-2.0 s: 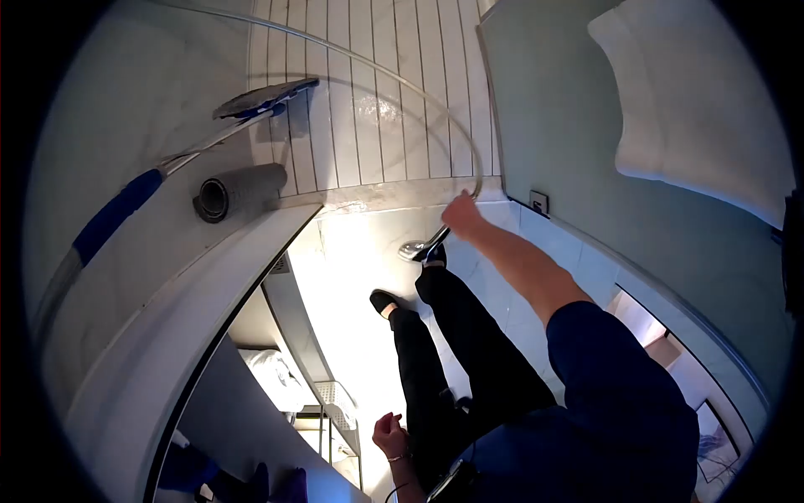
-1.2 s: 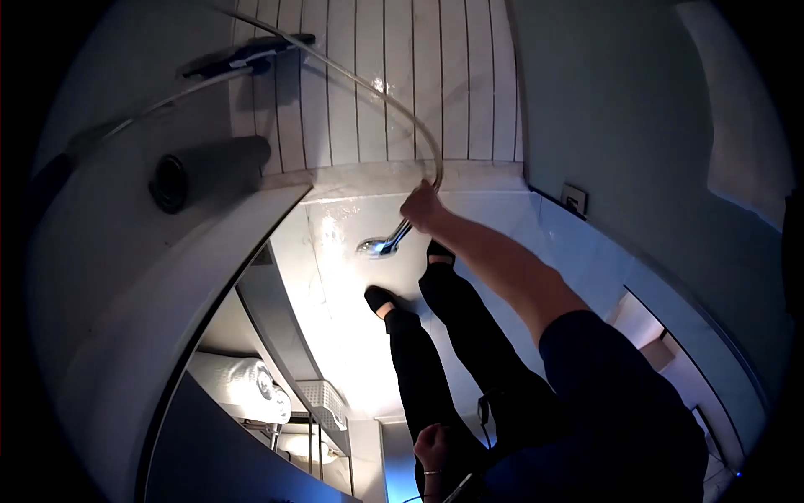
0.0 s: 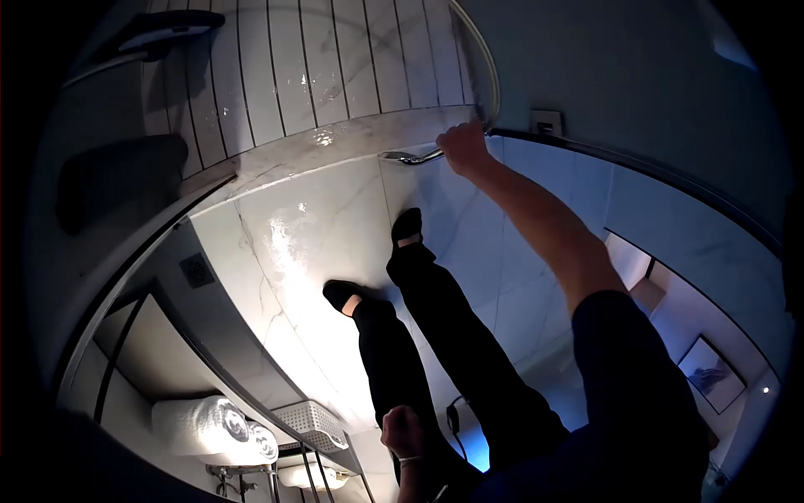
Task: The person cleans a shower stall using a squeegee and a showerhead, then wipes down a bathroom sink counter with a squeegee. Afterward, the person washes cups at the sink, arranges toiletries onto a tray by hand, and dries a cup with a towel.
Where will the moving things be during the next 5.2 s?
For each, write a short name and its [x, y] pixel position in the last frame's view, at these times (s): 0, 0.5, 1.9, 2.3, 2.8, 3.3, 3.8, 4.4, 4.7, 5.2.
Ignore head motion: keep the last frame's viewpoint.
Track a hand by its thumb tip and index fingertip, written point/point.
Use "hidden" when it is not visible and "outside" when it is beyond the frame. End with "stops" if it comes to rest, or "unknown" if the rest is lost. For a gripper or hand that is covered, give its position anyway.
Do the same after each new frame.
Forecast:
chrome handheld showerhead with hose: [417, 158] [371, 120] [471, 187] [530, 192] [559, 161] [528, 155] [480, 96] [482, 179] [485, 98] [495, 114]
left hand: [407, 409]/[402, 409] [399, 401]/[394, 399] [402, 377]/[396, 377] [420, 380]/[414, 384] [422, 396]/[434, 397] [413, 338]/[404, 313] [296, 250]/[297, 243] [330, 226]/[326, 227] [338, 238]/[336, 240] [343, 219]/[340, 222]
right hand: [447, 153]/[447, 153] [322, 164]/[341, 167] [453, 175]/[442, 186] [496, 167]/[477, 175] [519, 121]/[495, 128] [508, 118]/[468, 113] [473, 71]/[427, 61] [472, 147]/[437, 139] [453, 74]/[433, 74] [445, 75]/[425, 78]

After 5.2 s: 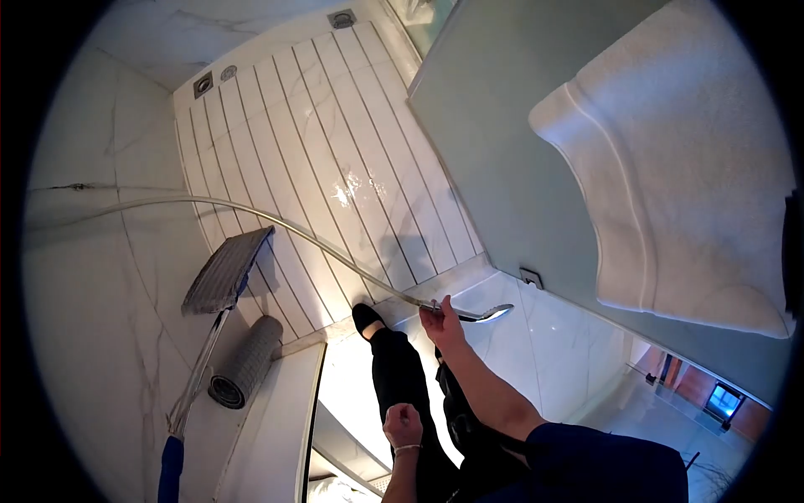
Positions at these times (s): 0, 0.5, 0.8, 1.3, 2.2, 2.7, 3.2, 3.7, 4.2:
chrome handheld showerhead with hose: [484, 316] [459, 296] [451, 316] [434, 312] [389, 320] [389, 255] [289, 314] [312, 365] [242, 229]
left hand: [408, 407]/[407, 408] [404, 408]/[403, 410] [404, 407]/[403, 408] [401, 405]/[399, 407] [389, 401]/[385, 402] [380, 398]/[378, 400] [368, 396]/[366, 398] [384, 402]/[383, 405] [319, 367]/[319, 358]
right hand: [449, 295]/[437, 300] [421, 291]/[413, 295] [413, 311]/[403, 321] [400, 312]/[391, 322] [361, 322]/[355, 331] [334, 293]/[342, 293] [321, 291]/[308, 285] [330, 328]/[327, 327] [285, 234]/[294, 217]

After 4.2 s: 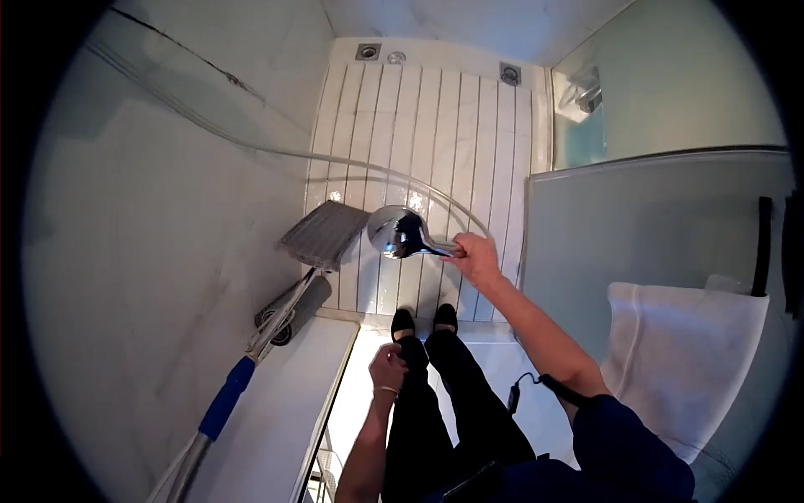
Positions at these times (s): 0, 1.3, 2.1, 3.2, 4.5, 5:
chrome handheld showerhead with hose: [410, 236] [591, 112] [586, 80] [403, 120] [382, 172] [435, 87]
gray flat mop with blue and silver handle: [289, 301] [312, 253] [326, 232] [324, 244] [340, 189] [366, 95]
left hand: [393, 354]/[397, 348] [306, 290]/[291, 292] [359, 293]/[357, 286] [334, 255]/[316, 263] [350, 188]/[344, 208] [386, 87]/[364, 103]
right hand: [443, 262]/[456, 256] [562, 102]/[557, 107] [561, 76]/[558, 83] [431, 139]/[443, 131] [424, 155]/[422, 148] [475, 77]/[471, 73]

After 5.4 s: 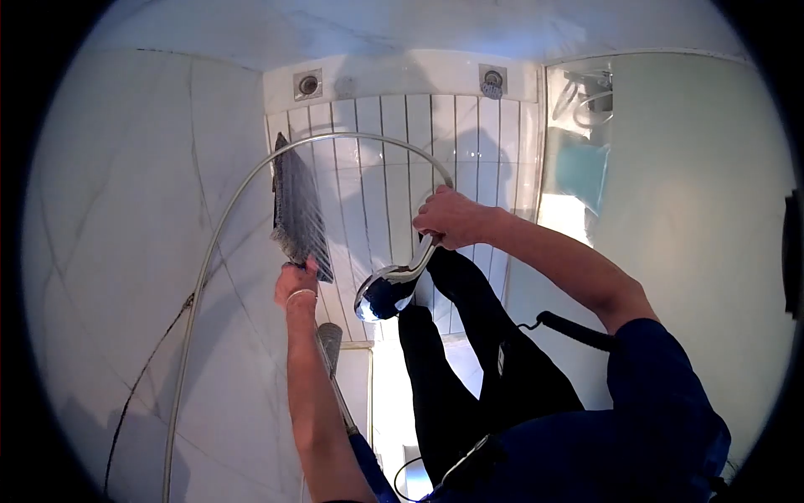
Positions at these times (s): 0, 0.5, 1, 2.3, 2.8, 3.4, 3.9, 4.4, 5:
chrome handheld showerhead with hose: [394, 285] [403, 291] [384, 286] [366, 299] [368, 315] [372, 307] [370, 323] [368, 306] [359, 309]
gray flat mop with blue and silver handle: [301, 251] [304, 255] [308, 258] [325, 301] [323, 296] [314, 294] [321, 290] [335, 294] [331, 294]
left hand: [314, 257]/[297, 271] [315, 254]/[303, 270] [317, 254]/[317, 264] [317, 297]/[346, 289] [336, 294]/[335, 298] [330, 296]/[318, 309] [337, 297]/[326, 306] [339, 303]/[340, 305] [337, 309]/[343, 307]
right hand: [439, 238]/[432, 233] [446, 233]/[439, 229] [430, 237]/[421, 231] [411, 264]/[401, 257] [409, 281]/[404, 275] [415, 274]/[408, 271] [411, 281]/[402, 277] [412, 275]/[404, 269] [404, 278]/[396, 273]

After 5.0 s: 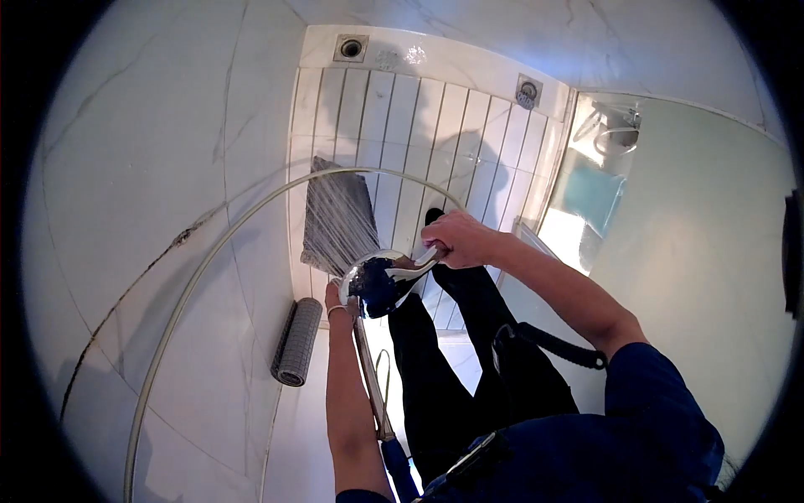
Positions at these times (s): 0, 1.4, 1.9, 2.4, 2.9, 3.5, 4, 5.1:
chrome handheld showerhead with hose: [387, 279] [554, 271] [557, 287] [575, 283] [692, 280] [679, 283] [743, 200] hidden
gray flat mop with blue and silver handle: [338, 263] [332, 333] [308, 328] [288, 344] [284, 381] stops
left hand: [339, 281]/[344, 280] [339, 335]/[339, 352] [315, 340]/[300, 339] [301, 355]/[297, 349] [328, 435]/[324, 431] outside unknown
right hand: [443, 253]/[437, 246] [536, 252]/[523, 263] [526, 274]/[516, 286] [536, 272]/[524, 283] [665, 256]/[645, 266] [653, 258]/[634, 269] [672, 220]/[658, 231] unknown

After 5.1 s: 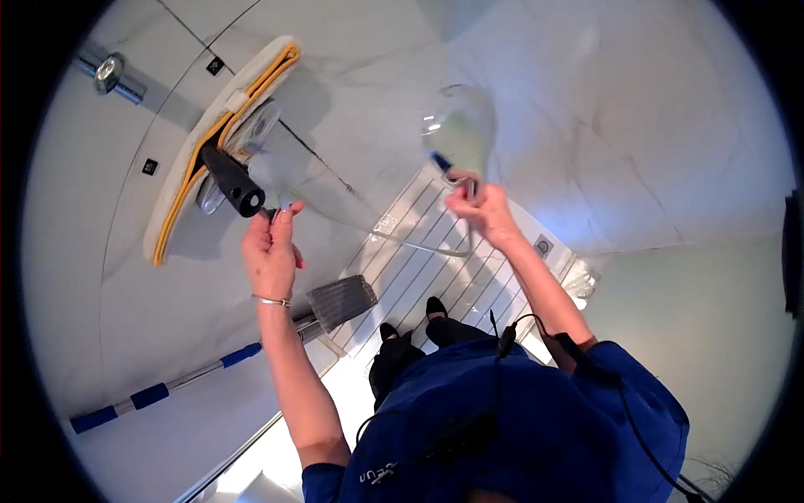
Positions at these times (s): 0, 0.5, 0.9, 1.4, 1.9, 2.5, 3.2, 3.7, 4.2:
chrome handheld showerhead with hose: [459, 142] [443, 207] [657, 210] [626, 214] [405, 215] hidden hidden hidden hidden
white and yellow squeegee with black handle: [211, 151] [211, 151] [211, 151] [211, 151] [211, 151] [222, 151] hidden hidden [348, 326]
chrome faucet lever: [271, 201] [271, 203] [273, 202] [268, 203] [299, 202] [289, 198] [271, 192] stops
left hand: [284, 209]/[290, 214] [287, 215]/[299, 215] [288, 215]/[296, 215] [289, 220]/[298, 218] [320, 222]/[328, 230] [203, 198]/[236, 201] unknown
right hand: [446, 203]/[449, 191] [457, 245]/[459, 230] [613, 212]/[609, 227] [579, 229]/[578, 240] [427, 266]/[448, 252] unknown

